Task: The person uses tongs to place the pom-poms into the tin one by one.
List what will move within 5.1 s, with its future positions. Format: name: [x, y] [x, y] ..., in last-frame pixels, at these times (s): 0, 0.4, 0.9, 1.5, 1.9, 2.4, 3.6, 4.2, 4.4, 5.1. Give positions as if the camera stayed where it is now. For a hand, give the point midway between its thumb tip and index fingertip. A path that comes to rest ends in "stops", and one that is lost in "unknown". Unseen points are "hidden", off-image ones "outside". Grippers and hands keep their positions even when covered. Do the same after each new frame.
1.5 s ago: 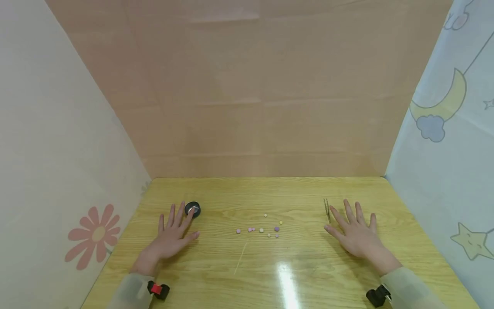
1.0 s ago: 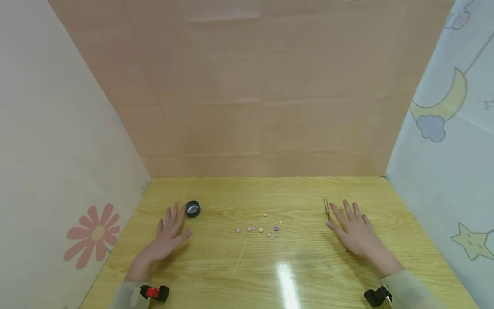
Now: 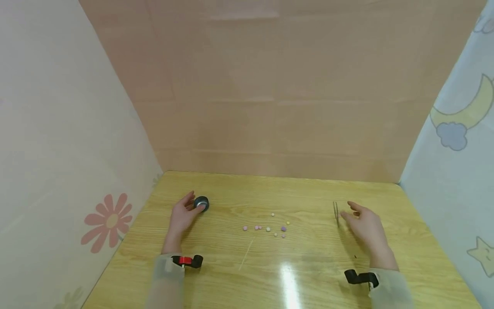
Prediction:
small round dark tin: [201, 203] [201, 204] [202, 203] [205, 204] [209, 205] [213, 206] stops
small metal tongs: [336, 213] [336, 213] [336, 213] [333, 209] [314, 212] [300, 221] [302, 220] [303, 221] [302, 221] [265, 209]
small yellow pom-pom: [288, 222] [288, 222] [288, 222] [288, 222] [288, 222] [288, 222] [290, 222] [290, 221] [290, 221] [253, 206]
left hand: [199, 200] [200, 202] [203, 204] [207, 205] [211, 206] [215, 208] stops
right hand: [350, 208] [344, 212] [344, 213] [340, 213] [318, 215] [306, 224] [308, 224] [309, 224] [309, 224] [270, 213]

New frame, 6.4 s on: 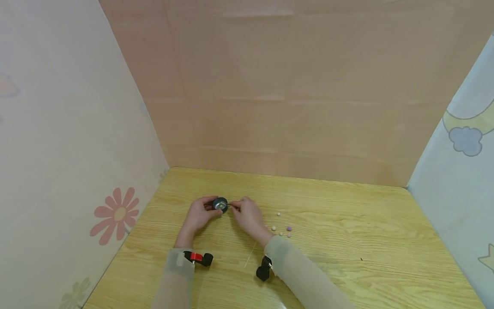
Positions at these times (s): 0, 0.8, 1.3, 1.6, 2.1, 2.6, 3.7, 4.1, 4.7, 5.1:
small metal tongs: [231, 205] [246, 203] [281, 213] [294, 220] [301, 227] [301, 229] [301, 226] [296, 222] [282, 218] [274, 221]
purple pom-pom: [289, 228] [289, 228] [289, 228] [289, 228] [289, 228] [288, 228] [287, 225] [281, 220] [268, 215] [261, 218]
right hand: [232, 209] [250, 207] [283, 217] [298, 224] [307, 232] [308, 234] [307, 231] [301, 227] [286, 222] [280, 225]

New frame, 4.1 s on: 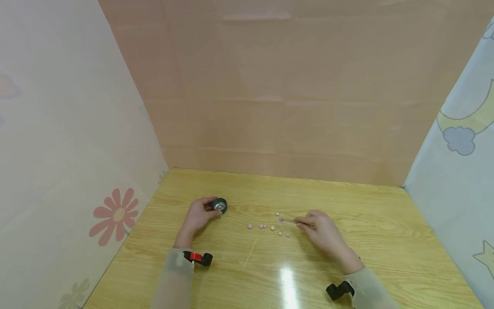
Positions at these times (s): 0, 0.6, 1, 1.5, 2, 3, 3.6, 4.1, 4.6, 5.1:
small metal tongs: [296, 221] [281, 217] [274, 220] [267, 221] [253, 217] [235, 205] [233, 205] [234, 205] [235, 205] [244, 206]
purple pom-pom: [281, 220] [268, 215] [261, 218] [254, 218] [240, 214] [224, 203] stops
right hand: [301, 226] [286, 222] [279, 225] [272, 225] [257, 222] [238, 208] [238, 210] [238, 211] [238, 210] [249, 210]

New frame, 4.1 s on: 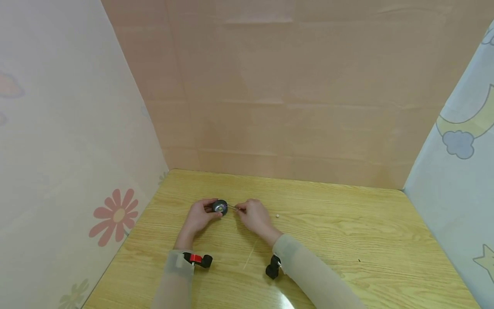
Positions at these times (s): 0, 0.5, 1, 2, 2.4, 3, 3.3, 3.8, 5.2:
small metal tongs: [234, 207] [235, 207] [244, 207] [287, 222] [299, 228] [301, 233] [302, 234] [302, 233] [262, 209]
small pink pom-pom: [289, 237] [289, 237] [289, 237] [289, 237] [289, 237] [289, 237] [289, 237] [289, 237] [249, 210]
right hand: [238, 212] [238, 212] [249, 212] [292, 227] [306, 233] [308, 236] [307, 237] [308, 236] [267, 214]

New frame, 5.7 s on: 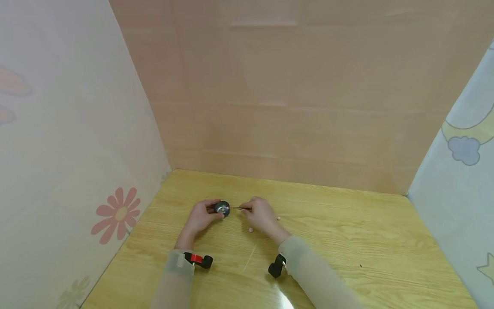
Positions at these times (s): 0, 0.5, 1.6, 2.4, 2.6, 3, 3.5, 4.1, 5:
small metal tongs: [239, 208] [232, 210] [233, 211] [261, 204] [267, 203] [281, 209] [289, 216] stops
right hand: [244, 212] [236, 214] [235, 216] [264, 207] [272, 207] [285, 212] [294, 220] [296, 224] [296, 224]

